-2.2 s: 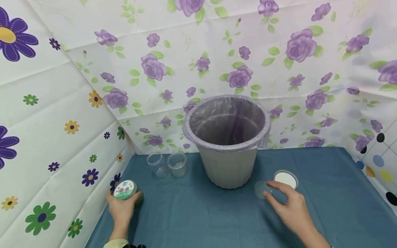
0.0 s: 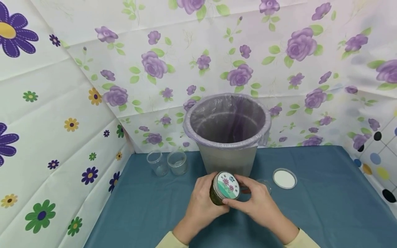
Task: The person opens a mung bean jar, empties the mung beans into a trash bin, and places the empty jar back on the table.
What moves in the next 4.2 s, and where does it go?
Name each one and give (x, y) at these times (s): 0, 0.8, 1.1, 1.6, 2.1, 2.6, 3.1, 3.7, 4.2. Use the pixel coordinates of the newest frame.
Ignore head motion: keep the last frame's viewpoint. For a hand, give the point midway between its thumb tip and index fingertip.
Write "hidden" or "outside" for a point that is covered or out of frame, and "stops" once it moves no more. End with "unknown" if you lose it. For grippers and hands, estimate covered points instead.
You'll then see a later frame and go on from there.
jar lid with floral label and white inside: (227, 186) (235, 186) (236, 185) (234, 188) (234, 189) (232, 189) (234, 190) stops
left hand: (221, 185) (224, 187) (225, 186) (225, 189) (228, 192) (223, 189) (224, 190) stops

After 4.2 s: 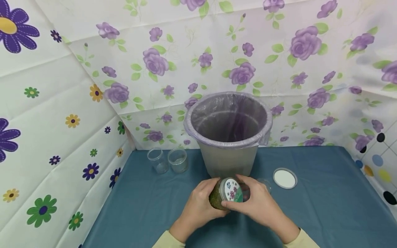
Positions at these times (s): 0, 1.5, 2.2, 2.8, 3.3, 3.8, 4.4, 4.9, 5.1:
clear plastic mung bean jar: (220, 194) (221, 197) (219, 198) (220, 197) (219, 197) (210, 192) (196, 190) stops
jar lid with floral label and white inside: (232, 192) (233, 193) (233, 196) (233, 195) (233, 194) (237, 191) (236, 194) (233, 200) (232, 202)
left hand: (223, 192) (222, 194) (223, 195) (222, 195) (221, 194) (210, 190) (197, 188) stops
right hand: (226, 187) (226, 192) (226, 192) (226, 197) (226, 193) (230, 186) (230, 188) (227, 194) (226, 196)

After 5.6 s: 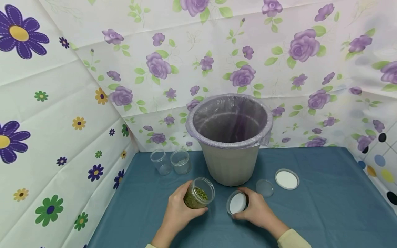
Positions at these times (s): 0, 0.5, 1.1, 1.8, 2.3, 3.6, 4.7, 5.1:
clear plastic mung bean jar: (199, 194) (198, 195) (191, 187) (171, 168) (170, 167) (170, 167) (171, 123) (181, 112)
left hand: (199, 191) (198, 191) (192, 183) (173, 165) (171, 165) (171, 164) (172, 123) (179, 113)
right hand: (231, 199) (235, 203) (239, 198) (267, 151) (283, 116) (263, 118) stops

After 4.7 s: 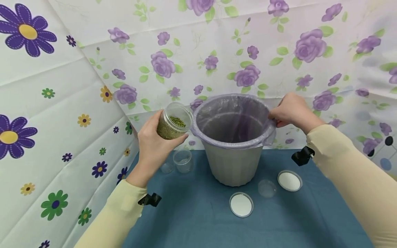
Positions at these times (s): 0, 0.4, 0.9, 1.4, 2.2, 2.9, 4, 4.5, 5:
clear plastic mung bean jar: (174, 122) (185, 112) (197, 102) (204, 99) (206, 99) (206, 99) (209, 98) stops
left hand: (175, 122) (182, 112) (193, 103) (201, 100) (202, 97) (201, 96) (203, 96) stops

